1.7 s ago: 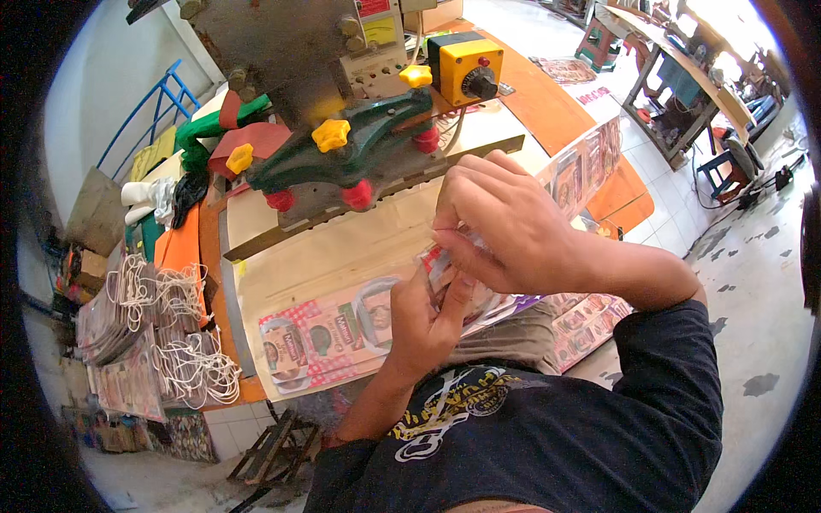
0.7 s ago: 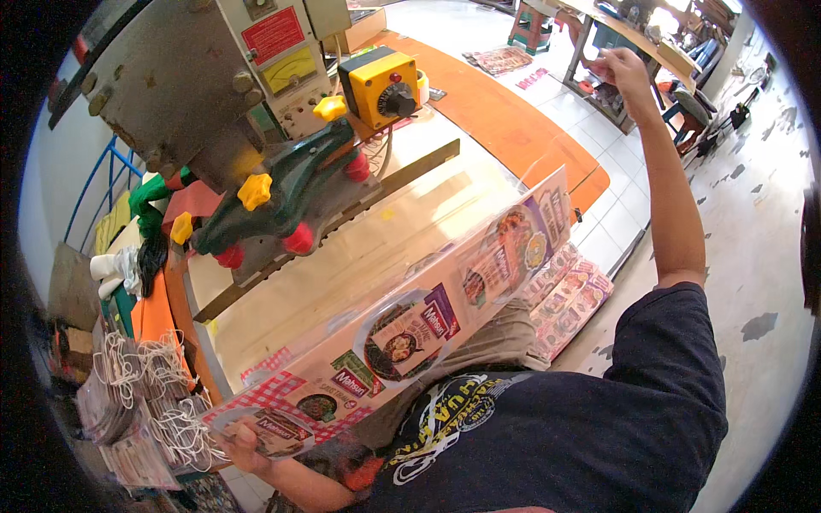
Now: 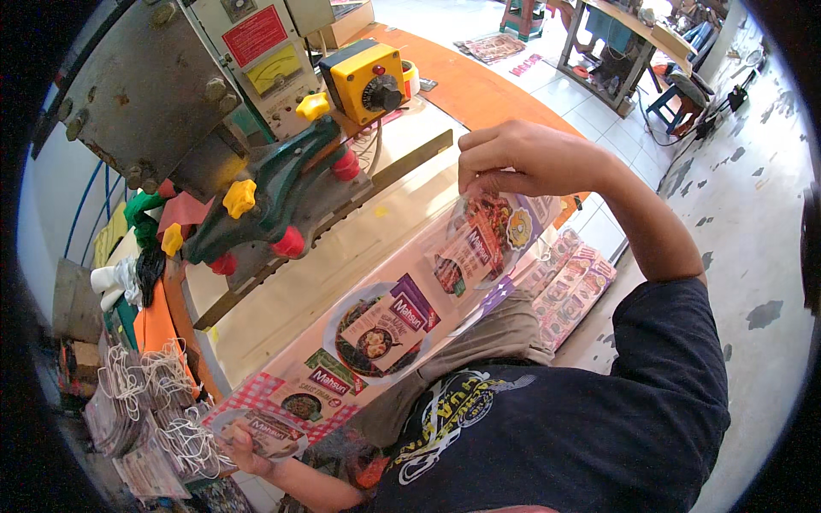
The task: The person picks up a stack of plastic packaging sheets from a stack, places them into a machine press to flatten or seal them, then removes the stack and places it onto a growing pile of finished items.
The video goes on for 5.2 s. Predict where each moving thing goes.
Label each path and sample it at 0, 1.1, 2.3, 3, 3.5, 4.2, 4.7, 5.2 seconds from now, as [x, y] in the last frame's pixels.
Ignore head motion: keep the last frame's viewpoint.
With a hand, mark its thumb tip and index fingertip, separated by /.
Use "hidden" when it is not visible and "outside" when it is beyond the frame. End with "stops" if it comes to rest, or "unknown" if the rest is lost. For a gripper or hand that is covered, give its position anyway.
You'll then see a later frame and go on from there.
printed plastic packaging sheet: [391, 323] [365, 335] [445, 413] [394, 325] [389, 325] hidden hidden hidden
stack of printed plastic packaging sheets: [494, 298] [494, 298] [494, 298] [494, 298] [389, 327] [346, 274] [350, 275] [318, 283]
left hand: [237, 432]/[212, 411] [210, 460]/[215, 462] [242, 486]/[252, 475] [242, 412]/[240, 412] [257, 409]/[258, 415] [218, 384]/[202, 375] [197, 399]/[207, 375] [185, 376]/[193, 359]
right hand: [475, 194]/[473, 185] [605, 99]/[605, 99] [508, 226]/[491, 255] [525, 223]/[534, 211] [506, 237]/[515, 230] [500, 178]/[491, 149] [484, 200]/[476, 161] [454, 181]/[454, 157]

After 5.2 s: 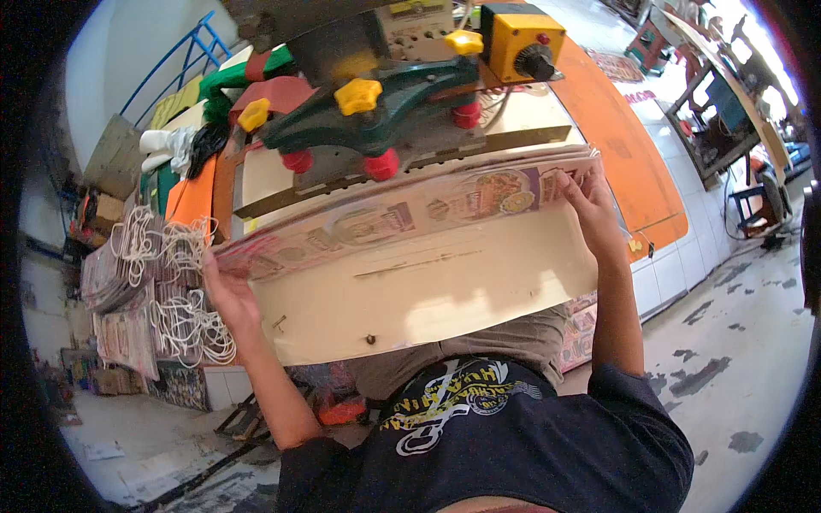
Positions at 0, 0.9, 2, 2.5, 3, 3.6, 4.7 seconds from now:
stack of printed plastic packaging sheets: [400, 215] [429, 202] [426, 208] [408, 212] [433, 198] [414, 203] [420, 200]
left hand: [205, 258]/[220, 244] [207, 273]/[206, 263] [199, 283]/[206, 274] [195, 282]/[200, 270] [193, 286]/[200, 274] [201, 283]/[205, 272] [198, 269]/[207, 256]
right hand: [560, 175]/[564, 153] [584, 190]/[586, 168] [572, 196]/[581, 176] [589, 191]/[594, 186] [579, 194]/[579, 181] [571, 194]/[577, 173] [574, 183]/[585, 168]

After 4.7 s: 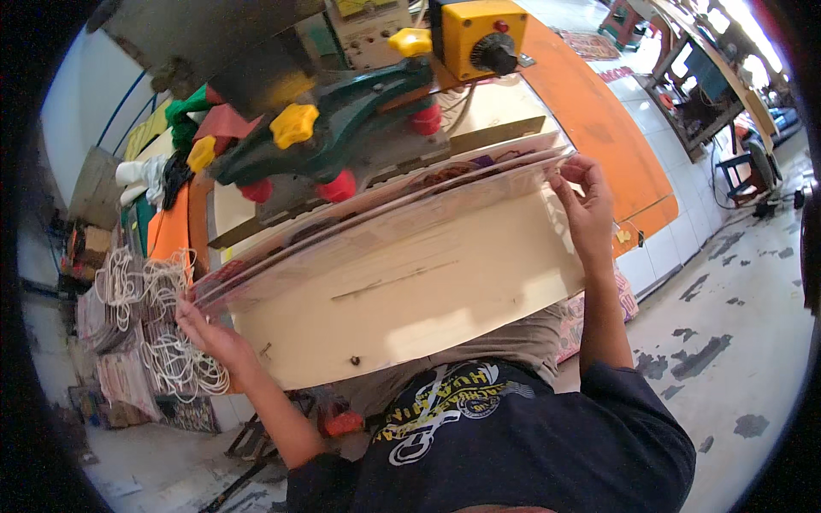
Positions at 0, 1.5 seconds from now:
stack of printed plastic packaging sheets: [378, 224] [349, 245]
left hand: [181, 305]/[188, 289] [190, 293]/[205, 277]
right hand: [553, 177]/[564, 159] [577, 145]/[573, 120]

